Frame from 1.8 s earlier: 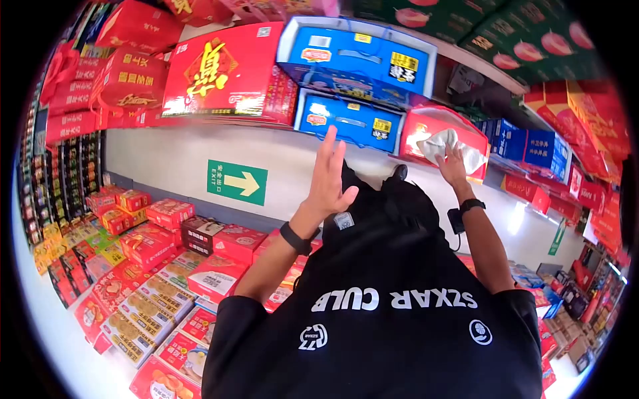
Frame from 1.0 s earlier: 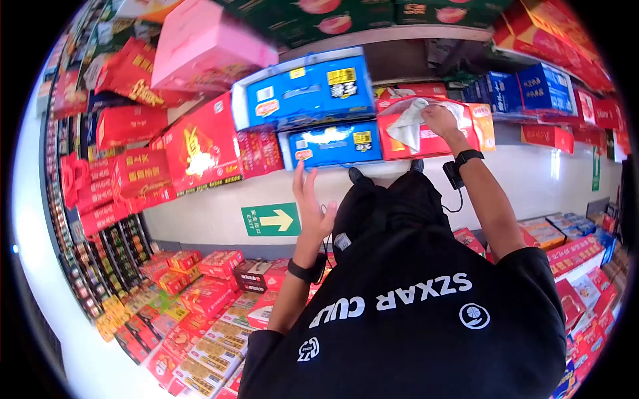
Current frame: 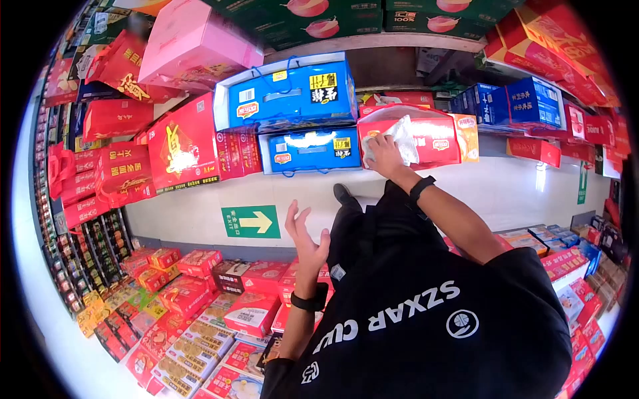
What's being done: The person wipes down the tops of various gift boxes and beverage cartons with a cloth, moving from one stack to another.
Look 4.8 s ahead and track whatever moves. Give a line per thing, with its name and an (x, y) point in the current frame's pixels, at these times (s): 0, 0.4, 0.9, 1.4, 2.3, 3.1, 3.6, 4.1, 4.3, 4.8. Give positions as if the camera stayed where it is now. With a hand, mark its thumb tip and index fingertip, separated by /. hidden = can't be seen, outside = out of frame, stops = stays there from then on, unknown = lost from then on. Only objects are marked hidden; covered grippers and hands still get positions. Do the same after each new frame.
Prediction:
white cleaning cloth: (396, 141) (409, 157) (439, 174) (433, 149) (414, 152) (327, 153) (326, 147) (331, 149) (309, 146) (290, 145)
left hand: (323, 230)/(310, 209) (291, 245)/(283, 227) (289, 229)/(287, 218) (335, 206)/(337, 199) (289, 262)/(288, 256) (237, 271)/(226, 257) (221, 226)/(214, 210) (207, 212)/(199, 190) (198, 218)/(194, 196) (200, 214)/(197, 192)
right hand: (370, 161)/(371, 143) (410, 156)/(408, 147) (442, 169)/(441, 156) (428, 156)/(432, 139) (418, 162)/(413, 146) (335, 163)/(326, 147) (329, 160)/(327, 139) (307, 163)/(317, 145) (285, 166)/(291, 152) (277, 164)/(280, 154)

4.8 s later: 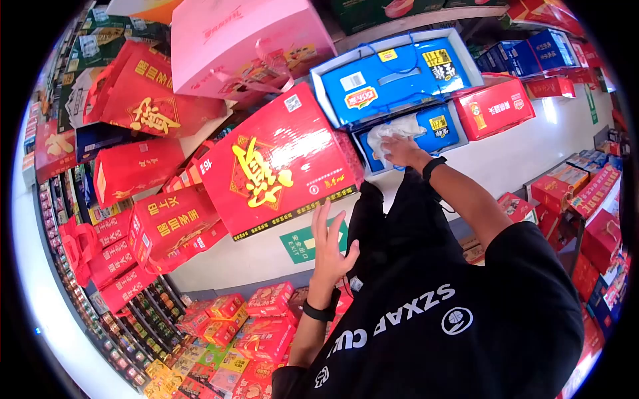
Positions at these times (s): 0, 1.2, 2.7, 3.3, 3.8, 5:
white cleaning cloth: (393, 135) (405, 146) (393, 132) (419, 132) (416, 132) (301, 191)
left hand: (354, 241)/(345, 213) (344, 238)/(334, 215) (362, 236)/(354, 213) (366, 223)/(365, 205) (407, 222)/(404, 209) (301, 325)/(297, 320)
right hand: (387, 159)/(383, 148) (383, 173)/(387, 163) (364, 164)/(369, 140) (422, 147)/(421, 141) (418, 143)/(416, 133) (316, 195)/(302, 163)

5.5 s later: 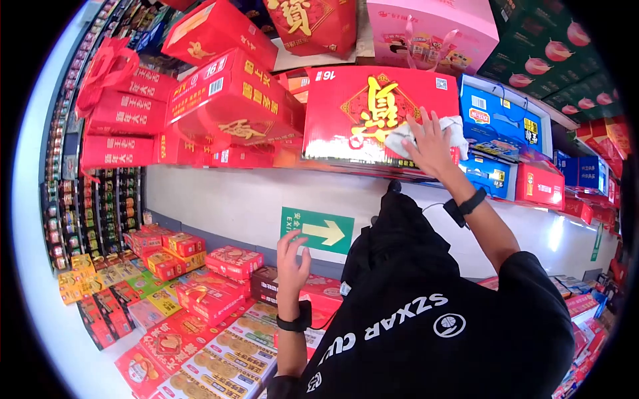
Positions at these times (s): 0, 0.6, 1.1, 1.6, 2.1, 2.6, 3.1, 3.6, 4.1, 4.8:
white cleaning cloth: (427, 137) (416, 139) (355, 136) (367, 145) (410, 155) (373, 140) (321, 123) (335, 123) (409, 113) (329, 104)
left hand: (305, 250)/(305, 240) (280, 187)/(284, 177) (245, 181)/(249, 170) (253, 174)/(258, 164) (304, 189)/(310, 179) (266, 183)/(270, 174) (244, 155)/(248, 146) (243, 152)/(247, 144) (268, 150)/(272, 143) (260, 159)/(262, 152)
right hand: (405, 142)/(411, 117) (419, 128)/(441, 114) (326, 142)/(346, 120) (349, 146)/(368, 126) (427, 140)/(449, 127) (361, 132)/(379, 111) (297, 132)/(307, 108) (332, 115)/(349, 92) (414, 95)/(434, 80) (303, 118)/(318, 80)

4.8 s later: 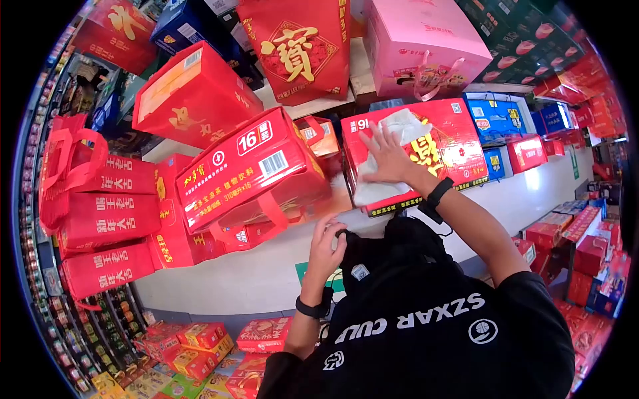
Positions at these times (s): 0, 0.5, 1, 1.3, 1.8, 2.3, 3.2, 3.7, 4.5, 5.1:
white cleaning cloth: (384, 156) (376, 162) (362, 141) (397, 113) (445, 118) (370, 172) (481, 166) (480, 174) (378, 207) (389, 200)
left hand: (343, 236)/(344, 228) (325, 236)/(327, 228) (350, 234)/(352, 223) (363, 229)/(360, 205) (349, 229)/(349, 204) (338, 247)/(341, 225) (435, 264)/(426, 263) (427, 274)/(420, 273) (332, 288)/(337, 284) (348, 278)/(352, 273)
right hand: (361, 177)/(362, 132) (380, 157)/(382, 132) (364, 161)/(356, 134) (400, 120)/(398, 96) (444, 136)/(441, 117) (374, 195)/(367, 168) (480, 182)/(484, 162) (487, 189)/(481, 172) (379, 235)/(373, 202) (406, 215)/(387, 200)

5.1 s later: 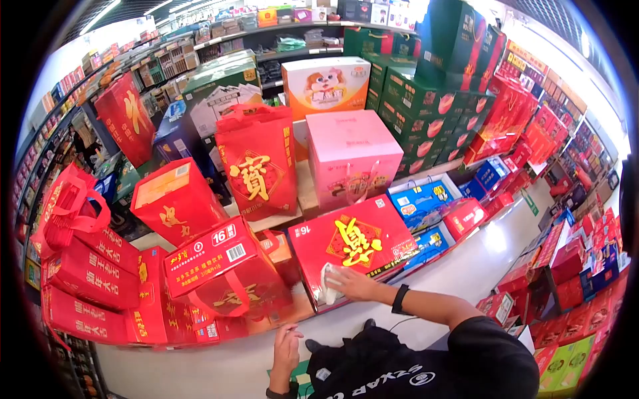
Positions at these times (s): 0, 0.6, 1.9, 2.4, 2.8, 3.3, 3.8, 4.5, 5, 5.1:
white cleaning cloth: (329, 283) (402, 249) (316, 294) (393, 259) (413, 249) (381, 259) (324, 283) (309, 286) (387, 259) (401, 253)
left hand: (296, 336)/(302, 336) (351, 322)/(352, 326) (284, 354)/(292, 355) (337, 340)/(339, 343) (365, 332)/(364, 334) (342, 337)/(343, 339) (289, 358)/(294, 357) (303, 340)/(307, 341) (354, 315)/(355, 318) (362, 310)/(362, 313)
right hand: (346, 293)/(326, 282) (415, 261)/(403, 246) (329, 302)/(311, 297) (404, 264)/(392, 256) (421, 257)/(413, 246) (388, 274)/(382, 254) (332, 298)/(323, 277) (318, 299)/(308, 286) (399, 263)/(387, 256) (412, 256)/(400, 250)

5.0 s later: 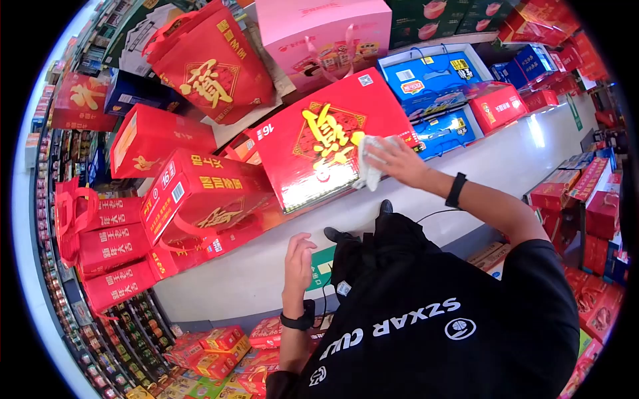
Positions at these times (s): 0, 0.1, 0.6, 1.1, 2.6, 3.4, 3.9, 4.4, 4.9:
white cleaning cloth: (369, 163) (391, 154) (401, 148) (327, 182) (353, 94) (251, 139) (297, 106) (349, 75) (276, 114)
left hand: (307, 249)/(314, 248) (317, 243)/(323, 242) (316, 244)/(321, 244) (265, 274)/(276, 273) (264, 256)/(274, 254) (248, 289)/(257, 285) (242, 285)/(252, 282) (266, 256)/(274, 255) (260, 268)/(270, 266)
right hand: (388, 168)/(367, 158) (408, 158)/(388, 150) (419, 153)/(398, 145) (342, 188)/(320, 179) (343, 103)/(355, 78) (244, 144)/(251, 125) (288, 109)/(301, 93) (339, 76)/(354, 68) (264, 118)/(283, 108)

